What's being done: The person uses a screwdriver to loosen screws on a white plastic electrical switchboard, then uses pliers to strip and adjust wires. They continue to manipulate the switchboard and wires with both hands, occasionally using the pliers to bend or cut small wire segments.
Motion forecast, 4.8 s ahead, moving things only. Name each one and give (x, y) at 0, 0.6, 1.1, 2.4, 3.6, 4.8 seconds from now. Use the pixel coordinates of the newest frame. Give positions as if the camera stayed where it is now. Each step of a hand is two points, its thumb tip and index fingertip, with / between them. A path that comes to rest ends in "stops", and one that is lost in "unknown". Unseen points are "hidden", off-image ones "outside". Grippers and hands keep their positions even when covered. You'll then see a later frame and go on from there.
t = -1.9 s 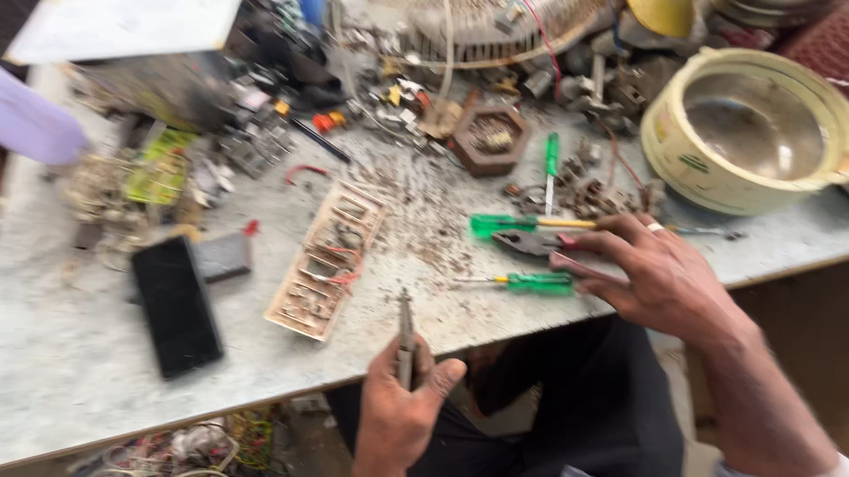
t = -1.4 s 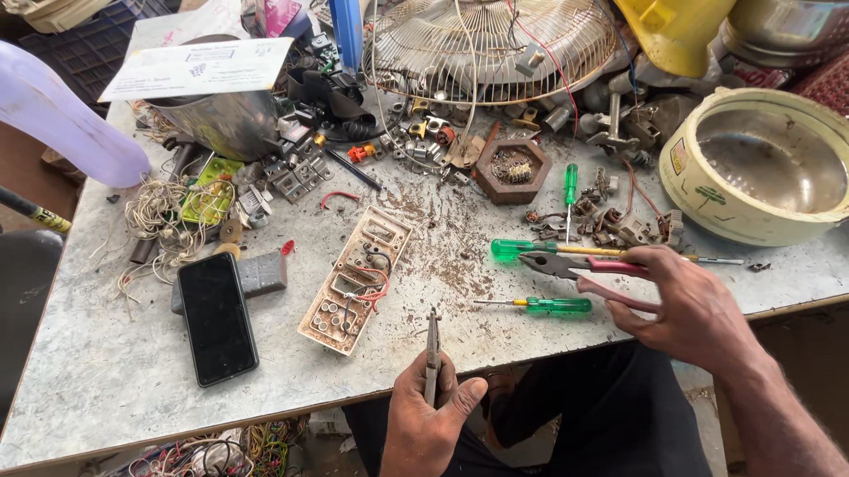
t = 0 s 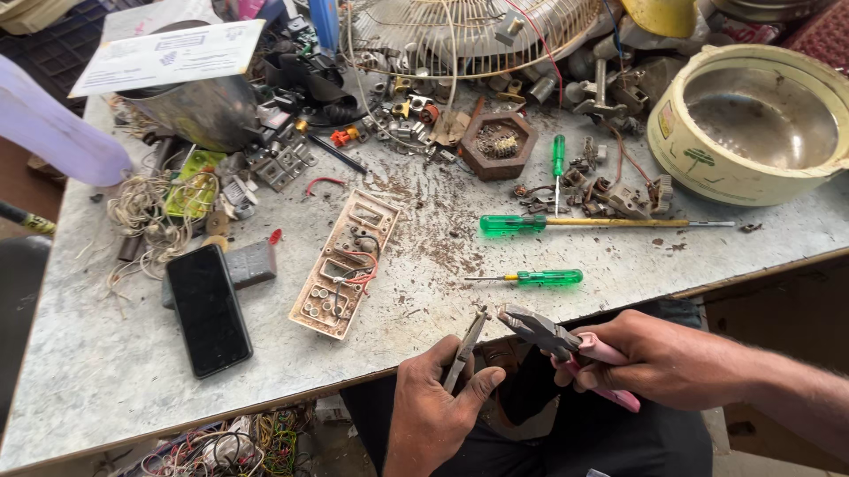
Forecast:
pink-handled combination pliers: (568, 344) (569, 351) (574, 349) (529, 307) (533, 313) (531, 301)
grey metal needle-nose pliers: (464, 352) (472, 359) (473, 362) (446, 350) (449, 351) (447, 344)
left hand: (506, 369)/(468, 388) (511, 378)/(474, 395) (513, 377)/(476, 392) (490, 354)/(460, 379) (488, 354)/(465, 379) (477, 353)/(465, 376)
right hand: (588, 376)/(567, 384) (588, 375)/(584, 391) (597, 406)/(592, 393) (546, 315)/(533, 278) (550, 325)/(541, 303) (546, 311)/(542, 285)

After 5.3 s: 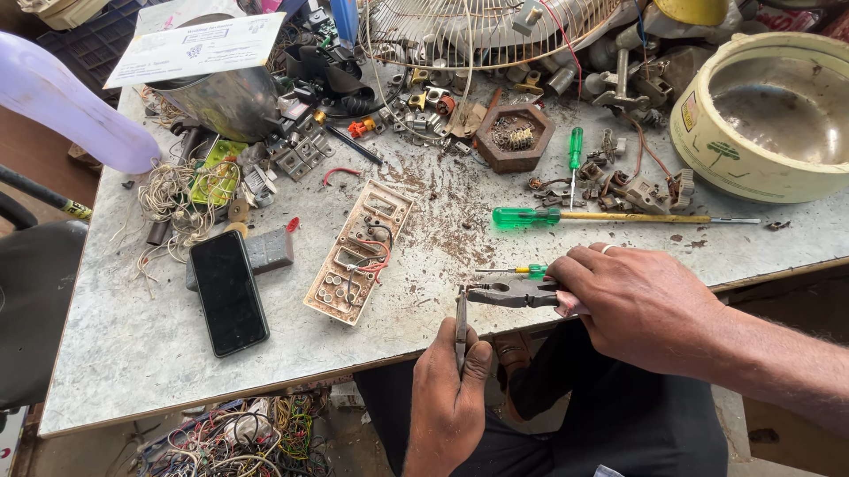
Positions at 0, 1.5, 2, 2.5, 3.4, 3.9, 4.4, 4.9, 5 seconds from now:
pink-handled combination pliers: (541, 294) (557, 313) (554, 301) (528, 295) (543, 324) (537, 317) (523, 301) (531, 312) (531, 312)
grey metal needle-nose pliers: (460, 331) (464, 351) (467, 345) (449, 346) (460, 351) (457, 351) (449, 342) stops
left hand: (484, 336)/(482, 349) (505, 361)/(471, 382) (508, 348)/(477, 375) (497, 347)/(462, 377) (507, 353)/(472, 380) (499, 345)/(471, 377) (485, 337)/(462, 366) (481, 359)/(478, 359) (483, 363)/(476, 360)
right hand: (556, 300)/(562, 282) (578, 335)/(586, 322) (576, 304)/(586, 281) (552, 297)/(545, 262) (559, 365)/(573, 352) (550, 328)/(554, 311) (549, 304)/(557, 283) (551, 320)/(565, 302) (552, 321)/(566, 303)

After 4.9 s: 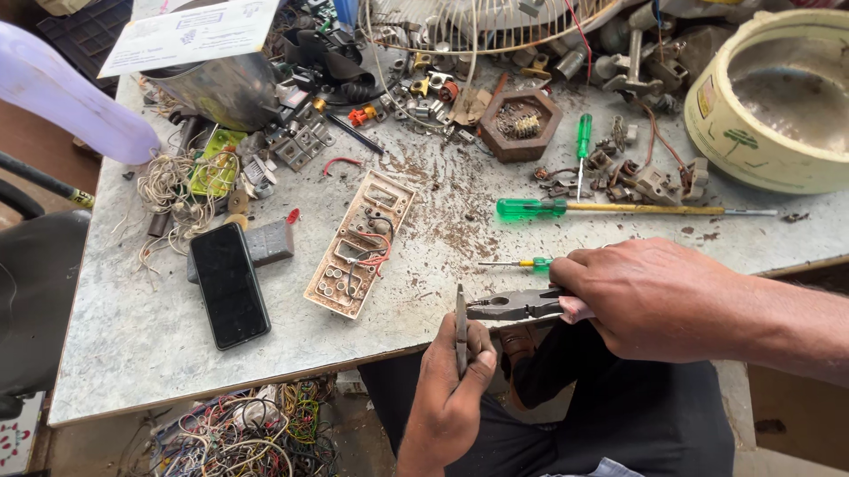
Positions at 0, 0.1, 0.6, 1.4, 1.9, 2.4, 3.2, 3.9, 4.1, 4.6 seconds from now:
pink-handled combination pliers: (541, 303) (542, 304) (546, 307) (550, 316) (552, 338) (568, 363) (552, 339) (553, 338) (556, 357) (554, 351)
grey metal needle-nose pliers: (460, 330) (460, 329) (459, 331) (462, 334) (461, 344) (475, 363) (468, 352) (462, 351) (462, 362) (465, 365)
left hand: (490, 350)/(487, 350) (491, 355)/(484, 351) (481, 339)/(487, 331) (498, 344)/(489, 349) (509, 353)/(474, 384) (509, 360)/(487, 383) (486, 348)/(479, 371) (481, 343)/(467, 368) (485, 347)/(471, 364) (483, 345)/(472, 376)
right hand: (563, 312)/(578, 293) (564, 313)/(579, 294) (570, 317)/(590, 301) (575, 329)/(597, 322) (574, 378)/(587, 372) (598, 418)/(608, 399) (571, 354)/(567, 331) (578, 358)/(591, 339) (586, 388)/(604, 377) (589, 359)/(605, 352)

